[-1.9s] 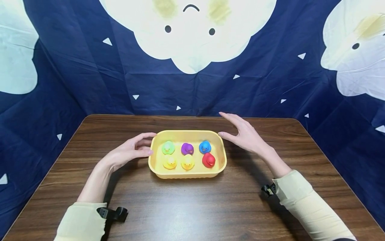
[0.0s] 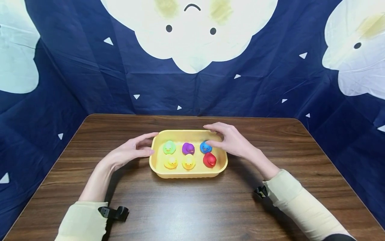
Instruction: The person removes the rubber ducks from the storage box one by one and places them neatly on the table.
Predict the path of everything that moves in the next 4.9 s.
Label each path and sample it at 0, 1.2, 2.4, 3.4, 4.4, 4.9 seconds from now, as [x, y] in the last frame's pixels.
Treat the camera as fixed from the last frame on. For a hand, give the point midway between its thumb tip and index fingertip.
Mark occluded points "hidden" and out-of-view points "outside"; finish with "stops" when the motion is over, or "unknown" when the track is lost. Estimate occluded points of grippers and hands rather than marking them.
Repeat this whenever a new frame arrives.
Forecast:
blue rubber duck: [206, 147] [206, 147] [206, 147] [208, 142] [221, 137] [229, 137]
right hand: [200, 136] [196, 148] [197, 149] [200, 143] [213, 136] [223, 136]

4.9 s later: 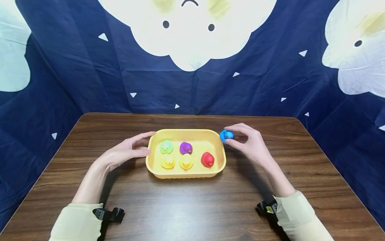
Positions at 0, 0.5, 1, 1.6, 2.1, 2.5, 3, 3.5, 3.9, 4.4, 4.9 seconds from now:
blue rubber duck: [227, 136] [232, 138] [235, 142] stops
right hand: [220, 135] [227, 138] [231, 142] [230, 143] [229, 145] [228, 145] [228, 146] [228, 145] [230, 136] [224, 134] [211, 143]

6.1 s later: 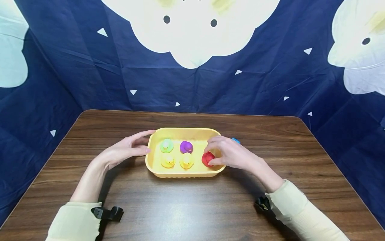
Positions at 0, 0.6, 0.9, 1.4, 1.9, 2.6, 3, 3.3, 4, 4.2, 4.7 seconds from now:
red rubber duck: [208, 159] [208, 159] [208, 159] [208, 159] [210, 153] [215, 147] [219, 144] [223, 143] [234, 140] [238, 140] [245, 138]
right hand: [202, 161] [202, 163] [202, 163] [202, 162] [204, 156] [208, 149] [212, 146] [217, 144] [229, 141] [233, 139] [239, 137]

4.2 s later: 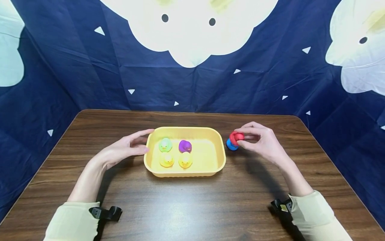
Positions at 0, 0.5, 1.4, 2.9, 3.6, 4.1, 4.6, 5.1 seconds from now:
red rubber duck: [237, 139] [243, 137] [247, 141] [246, 144] stops
right hand: [232, 138] [238, 136] [242, 140] [240, 144] [242, 140] [244, 130] [239, 126] [223, 127]

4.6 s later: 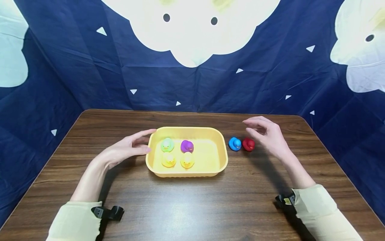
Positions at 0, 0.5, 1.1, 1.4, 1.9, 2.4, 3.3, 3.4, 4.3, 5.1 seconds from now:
right hand: [241, 126] [225, 127] [207, 130] [201, 132] [190, 139] [184, 146] [182, 154] [182, 155] [180, 159] [180, 161]

